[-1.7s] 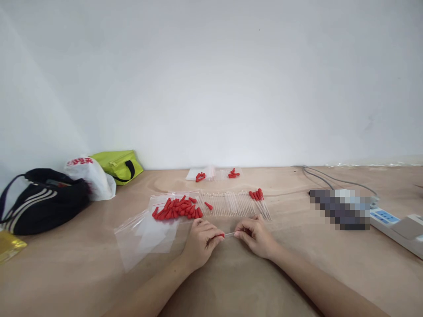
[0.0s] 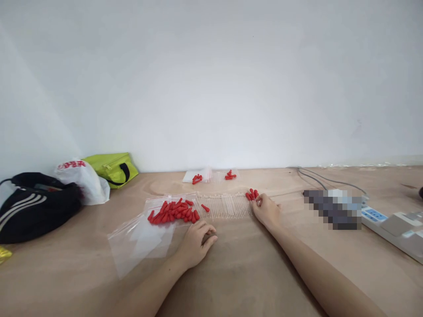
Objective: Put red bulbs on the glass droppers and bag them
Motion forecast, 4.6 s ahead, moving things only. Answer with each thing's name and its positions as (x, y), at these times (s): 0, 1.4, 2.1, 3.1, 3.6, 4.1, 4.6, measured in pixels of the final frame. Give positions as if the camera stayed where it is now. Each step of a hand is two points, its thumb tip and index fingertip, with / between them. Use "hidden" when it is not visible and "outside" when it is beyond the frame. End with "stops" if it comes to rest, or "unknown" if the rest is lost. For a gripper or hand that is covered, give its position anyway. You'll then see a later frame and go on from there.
red rubber bulb: (206, 208) (215, 234) (213, 228) (215, 237) (217, 241) (240, 195) (251, 195)
clear glass dropper: hidden (248, 206) (230, 226) (227, 236) (226, 240) (249, 207) (256, 206)
left hand: (213, 237)/(216, 236) (215, 237)/(218, 240) (213, 231)/(215, 230) (219, 237)/(220, 245) (220, 240)/(222, 245) (213, 237)/(217, 237) (214, 238)/(217, 240)
right hand: (255, 201)/(257, 203) (247, 201)/(248, 207) (238, 230)/(230, 230) (236, 236)/(230, 240) (232, 237)/(229, 245) (250, 209)/(247, 213) (251, 200)/(254, 203)

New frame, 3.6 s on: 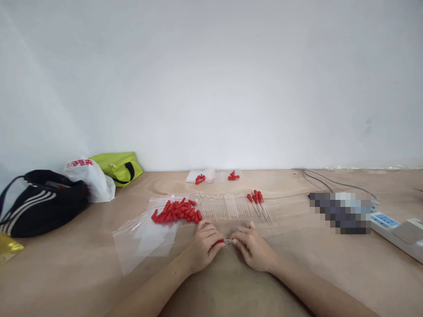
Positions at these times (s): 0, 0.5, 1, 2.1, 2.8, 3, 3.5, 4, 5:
red rubber bulb: (220, 241) (244, 196) (255, 196) hidden hidden hidden hidden hidden hidden
clear glass dropper: (229, 241) (252, 208) (259, 208) hidden hidden hidden hidden hidden hidden
red rubber bulb: hidden hidden hidden (208, 217) (219, 230) (218, 229) (219, 233) (221, 240) (258, 185)
clear glass dropper: hidden hidden hidden (249, 218) (234, 229) (233, 229) (231, 234) (233, 237) (265, 198)
left hand: (223, 240)/(225, 246) (216, 238)/(219, 238) (217, 239)/(220, 240) (206, 220)/(205, 221) (218, 231)/(221, 234) (217, 230)/(219, 234) (221, 233)/(225, 237) (224, 240)/(227, 247) (216, 238)/(219, 238)
right hand: (235, 238)/(232, 246) (253, 210)/(250, 215) (254, 201)/(258, 204) (249, 221)/(248, 225) (241, 233)/(237, 234) (240, 233)/(236, 235) (239, 235)/(233, 238) (241, 236)/(236, 241) (261, 195)/(261, 194)

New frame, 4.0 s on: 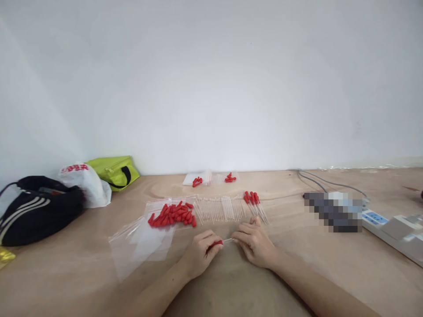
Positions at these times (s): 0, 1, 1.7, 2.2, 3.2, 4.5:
red rubber bulb: (218, 243) (254, 187) (260, 204) (261, 207) hidden hidden
clear glass dropper: (230, 240) (261, 200) (266, 214) hidden hidden hidden
red rubber bulb: hidden hidden hidden hidden (193, 219) (216, 236)
clear glass dropper: hidden hidden hidden hidden (242, 201) (229, 235)
left hand: (221, 243)/(224, 249) (213, 241)/(216, 241) (213, 241)/(217, 241) (213, 241)/(216, 241) (195, 222)/(197, 223) (217, 236)/(221, 237)
right hand: (238, 238)/(233, 243) (258, 196)/(257, 196) (260, 206)/(257, 202) (260, 206)/(257, 210) (247, 207)/(247, 208) (237, 238)/(232, 242)

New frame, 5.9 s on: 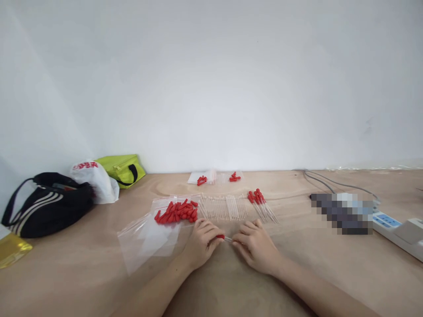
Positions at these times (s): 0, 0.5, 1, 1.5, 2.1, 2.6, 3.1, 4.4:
red rubber bulb: (220, 237) (254, 191) (255, 197) hidden hidden hidden hidden hidden
clear glass dropper: (230, 239) (260, 203) (260, 207) hidden hidden hidden hidden hidden
red rubber bulb: hidden hidden hidden hidden (197, 219) (206, 222) (209, 221) (222, 240)
clear glass dropper: hidden hidden hidden (246, 208) (244, 222) (242, 225) (241, 223) (234, 237)
left hand: (222, 238)/(225, 235) (219, 237)/(222, 239) (219, 236)/(222, 239) (207, 221)/(205, 223) (195, 210)/(196, 215) (209, 229)/(206, 228) (208, 224)/(208, 225) (224, 239)/(227, 246)
right hand: (236, 243)/(235, 247) (258, 201)/(259, 201) (254, 202)/(256, 204) (247, 203)/(247, 204) (248, 227)/(249, 231) (246, 229)/(249, 235) (246, 227)/(247, 232) (241, 237)/(233, 239)

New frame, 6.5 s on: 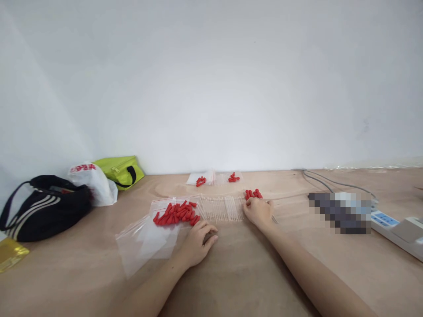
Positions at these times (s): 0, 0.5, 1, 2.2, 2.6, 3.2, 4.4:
red rubber bulb: hidden (197, 218) (223, 238) (222, 237) (223, 242) (225, 247) (252, 195)
clear glass dropper: hidden (245, 208) (249, 223) (235, 238) (235, 241) (234, 247) (258, 206)
left hand: (215, 237)/(219, 236) (197, 220)/(195, 222) (221, 241)/(223, 243) (224, 238)/(226, 242) (227, 243)/(227, 249) (230, 248)/(229, 252) (220, 241)/(223, 241)
right hand: (246, 204)/(247, 208) (248, 203)/(246, 207) (254, 228)/(248, 224) (242, 241)/(234, 240) (244, 240)/(235, 242) (239, 243)/(239, 254) (254, 201)/(253, 203)

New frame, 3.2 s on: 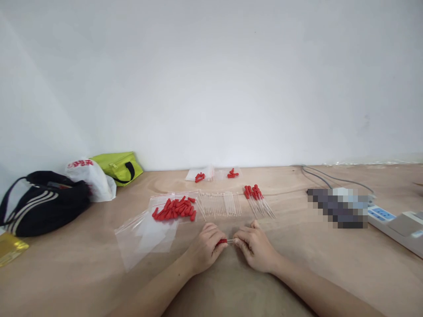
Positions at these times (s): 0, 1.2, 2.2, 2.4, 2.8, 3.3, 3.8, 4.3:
red rubber bulb: (223, 241) (251, 191) hidden hidden hidden hidden hidden hidden
clear glass dropper: (232, 241) (256, 201) hidden hidden hidden hidden hidden hidden
clear glass dropper: hidden hidden (245, 213) (243, 222) (235, 228) (233, 229) (232, 234) (231, 238)
left hand: (228, 242)/(227, 247) (218, 236)/(221, 236) (212, 232)/(212, 234) (216, 239)/(217, 237) (219, 231)/(220, 232) (221, 231)/(226, 232) (223, 234)/(224, 240) (226, 240)/(226, 244)
right hand: (237, 238)/(237, 249) (252, 197)/(252, 199) (245, 213)/(244, 216) (251, 231)/(244, 227) (243, 231)/(236, 232) (241, 233)/(234, 233) (240, 232)/(231, 234) (238, 236)/(234, 243)

